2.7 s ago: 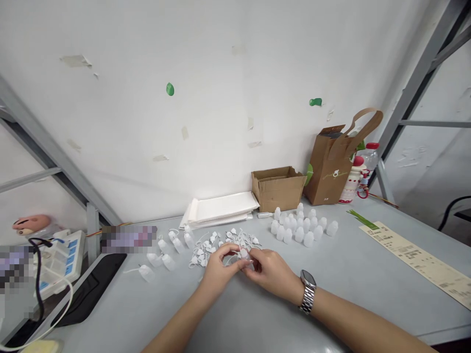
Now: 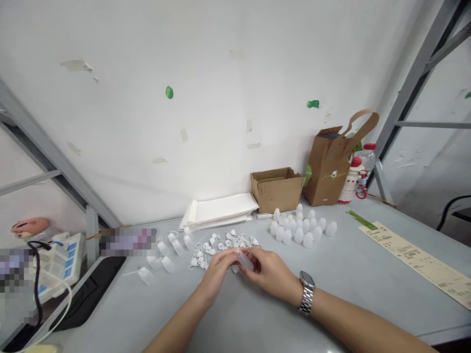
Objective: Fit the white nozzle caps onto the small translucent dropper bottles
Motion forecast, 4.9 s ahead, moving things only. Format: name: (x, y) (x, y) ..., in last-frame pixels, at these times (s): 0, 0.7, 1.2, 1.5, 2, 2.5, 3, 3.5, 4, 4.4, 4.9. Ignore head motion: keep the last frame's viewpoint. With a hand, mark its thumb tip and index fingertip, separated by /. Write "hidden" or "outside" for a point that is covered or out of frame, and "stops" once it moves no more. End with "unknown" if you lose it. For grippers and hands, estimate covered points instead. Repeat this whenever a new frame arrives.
white nozzle cap: (238, 253) (241, 252) (240, 249) (240, 248) (240, 249) (238, 248) (241, 243) (240, 243) (238, 247) (240, 250) (240, 251)
left hand: (239, 253)/(248, 248) (243, 251)/(246, 247) (242, 251)/(247, 244) (241, 252)/(247, 242) (239, 251)/(247, 243) (240, 247)/(243, 245) (231, 244)/(234, 238) (234, 247)/(235, 237) (235, 243)/(238, 244) (241, 250)/(245, 245) (244, 253)/(248, 243)
right hand: (245, 267)/(247, 265) (246, 266)/(252, 266) (247, 261)/(251, 262) (247, 262)/(252, 264) (246, 262)/(252, 265) (246, 264)/(251, 265) (248, 259)/(253, 261) (248, 259)/(253, 261) (246, 263)/(252, 265) (245, 266)/(252, 267) (245, 267)/(253, 268)

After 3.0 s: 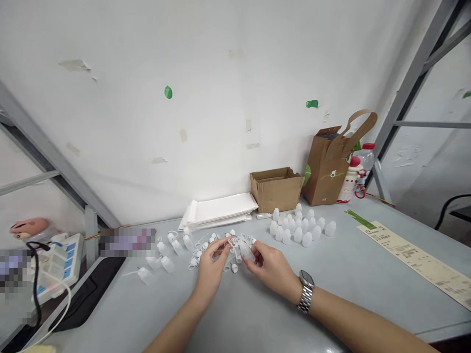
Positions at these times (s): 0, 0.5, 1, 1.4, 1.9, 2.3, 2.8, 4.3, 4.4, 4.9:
small translucent dropper bottle: (247, 252) (246, 253) (245, 255) (245, 258) stops
white nozzle cap: (241, 242) (239, 243) (237, 246) (240, 249) stops
left hand: (231, 243)/(233, 238) (233, 246)/(235, 237) (234, 243)/(237, 243) (241, 249)/(244, 245) (243, 252)/(248, 243) (240, 251)/(246, 243) (239, 255)/(245, 244) (239, 255)/(247, 249) (238, 257)/(247, 249) (241, 258)/(248, 243)

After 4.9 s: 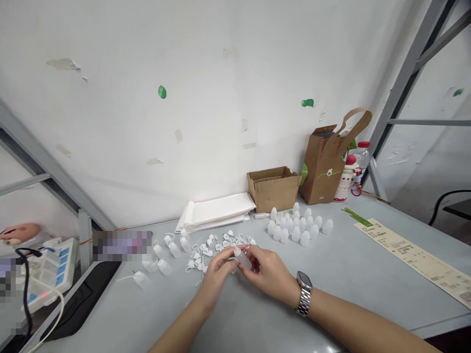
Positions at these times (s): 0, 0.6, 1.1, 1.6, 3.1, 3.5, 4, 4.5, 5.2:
left hand: (239, 260)/(246, 244) (243, 253)/(247, 253) (242, 253)/(244, 252) (237, 250)/(238, 246) (236, 249)/(241, 248) (233, 249)/(241, 249) (233, 251)/(242, 247) (234, 251)/(242, 246) (238, 251)/(243, 247)

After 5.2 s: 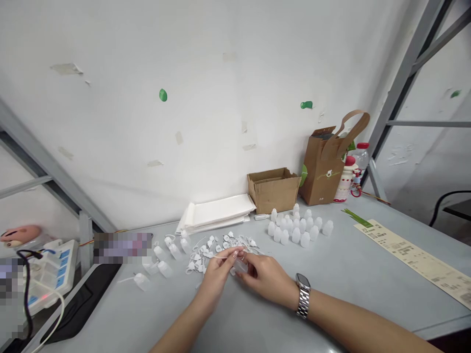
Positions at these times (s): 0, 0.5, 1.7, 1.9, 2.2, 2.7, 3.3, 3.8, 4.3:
right hand: (241, 274)/(241, 270) (241, 267)/(247, 271) (242, 263)/(245, 264) (242, 264)/(246, 266) (242, 266)/(247, 269) (240, 267)/(242, 267) (241, 266)/(249, 270) (240, 271)/(240, 267) (240, 275)/(245, 275)

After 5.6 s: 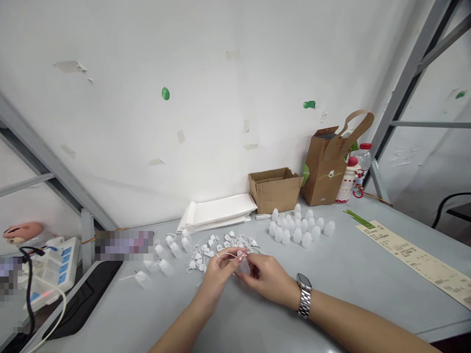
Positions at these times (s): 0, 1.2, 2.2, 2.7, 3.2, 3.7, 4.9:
small translucent dropper bottle: (243, 263) (243, 261) (244, 260) (245, 253) (243, 253) (244, 257) (243, 260)
white nozzle cap: (241, 254) (238, 252) (238, 251) (236, 247) (236, 245) (236, 249) (236, 252)
left hand: (243, 255)/(245, 251) (239, 251)/(241, 247) (241, 254)/(241, 248) (236, 248)/(239, 243) (232, 248)/(241, 241) (235, 250)/(243, 243) (237, 255)/(243, 246)
right hand: (241, 273)/(248, 276) (239, 270)/(252, 275) (240, 266)/(251, 272) (242, 258)/(247, 267) (242, 258)/(248, 270) (241, 262)/(248, 272) (240, 266)/(246, 270)

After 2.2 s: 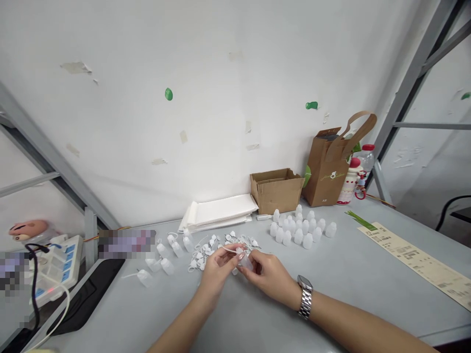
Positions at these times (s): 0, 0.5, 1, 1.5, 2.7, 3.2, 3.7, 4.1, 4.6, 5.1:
left hand: (242, 254)/(242, 248) (237, 248)/(240, 243) (233, 248)/(242, 241) (236, 250)/(244, 243) (238, 255)/(245, 246) (238, 257)/(247, 244) (237, 253)/(246, 245) (238, 256)/(247, 246) (239, 255)/(247, 247) (237, 252)/(248, 248)

